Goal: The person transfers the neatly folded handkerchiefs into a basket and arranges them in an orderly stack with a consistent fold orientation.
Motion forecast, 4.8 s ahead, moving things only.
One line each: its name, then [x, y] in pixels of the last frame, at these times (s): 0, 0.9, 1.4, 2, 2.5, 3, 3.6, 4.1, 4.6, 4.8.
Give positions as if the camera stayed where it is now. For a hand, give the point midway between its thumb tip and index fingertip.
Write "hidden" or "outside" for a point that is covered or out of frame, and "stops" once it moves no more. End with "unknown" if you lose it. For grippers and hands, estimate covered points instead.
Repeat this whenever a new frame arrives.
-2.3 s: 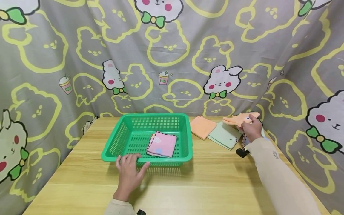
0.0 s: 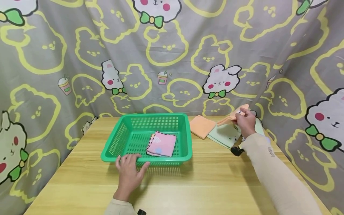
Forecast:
orange handkerchief with bear patch: [233, 115] [228, 112] [226, 112] [221, 110] [219, 109] [214, 108] [213, 106] [212, 107] stops
right hand: [241, 111] [235, 108] [233, 107] [230, 105] [229, 104] [224, 103] [222, 102] [221, 102] [219, 101] [218, 100]

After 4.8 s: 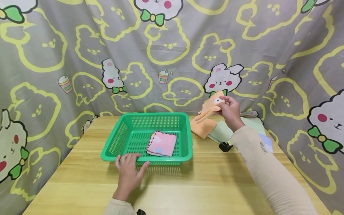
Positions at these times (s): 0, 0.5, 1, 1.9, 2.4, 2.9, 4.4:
orange handkerchief with bear patch: [211, 106] [207, 105] [204, 106] [197, 107] [194, 108] [192, 109] [183, 112]
right hand: [220, 100] [216, 100] [214, 101] [207, 100] [204, 101] [202, 101] [192, 104]

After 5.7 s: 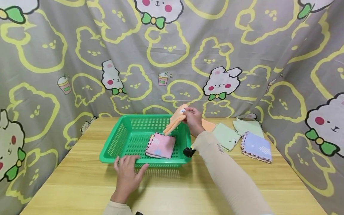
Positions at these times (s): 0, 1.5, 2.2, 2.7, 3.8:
orange handkerchief with bear patch: [176, 119] [167, 123] [163, 129] [160, 132] [157, 135]
right hand: [184, 110] [176, 117] [170, 120] [165, 125] [160, 130]

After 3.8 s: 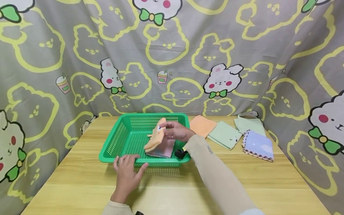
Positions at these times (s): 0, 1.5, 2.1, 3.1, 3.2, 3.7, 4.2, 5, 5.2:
orange handkerchief with bear patch: [156, 135] [160, 143] stops
right hand: [160, 129] [166, 133] [165, 134] [168, 126] [169, 123] [175, 115] [196, 109] [228, 120] [231, 128]

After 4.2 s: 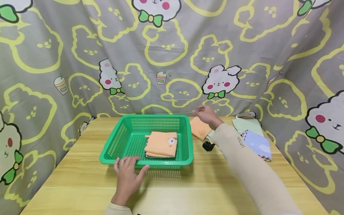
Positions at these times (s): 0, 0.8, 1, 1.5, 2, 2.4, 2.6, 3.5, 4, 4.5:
light green folded handkerchief: [211, 136] [211, 136] [211, 136] [211, 136] [218, 133] [218, 132] [217, 132] [221, 129] stops
right hand: [196, 110] [227, 120] [229, 129] [234, 136] [230, 135] [229, 135] [228, 135] [231, 124] [231, 121] [229, 120]

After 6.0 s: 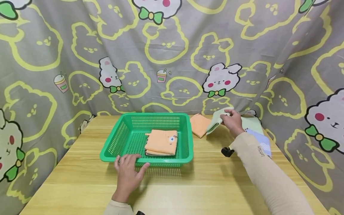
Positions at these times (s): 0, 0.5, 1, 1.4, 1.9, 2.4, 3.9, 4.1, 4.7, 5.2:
light green folded handkerchief: [217, 119] [216, 118] [215, 116] [214, 115] [211, 114] [208, 112] [200, 107] [199, 106] [196, 107] [194, 109]
right hand: [224, 113] [223, 111] [221, 109] [220, 108] [217, 107] [215, 106] [207, 101] [206, 101] [203, 100] [200, 102]

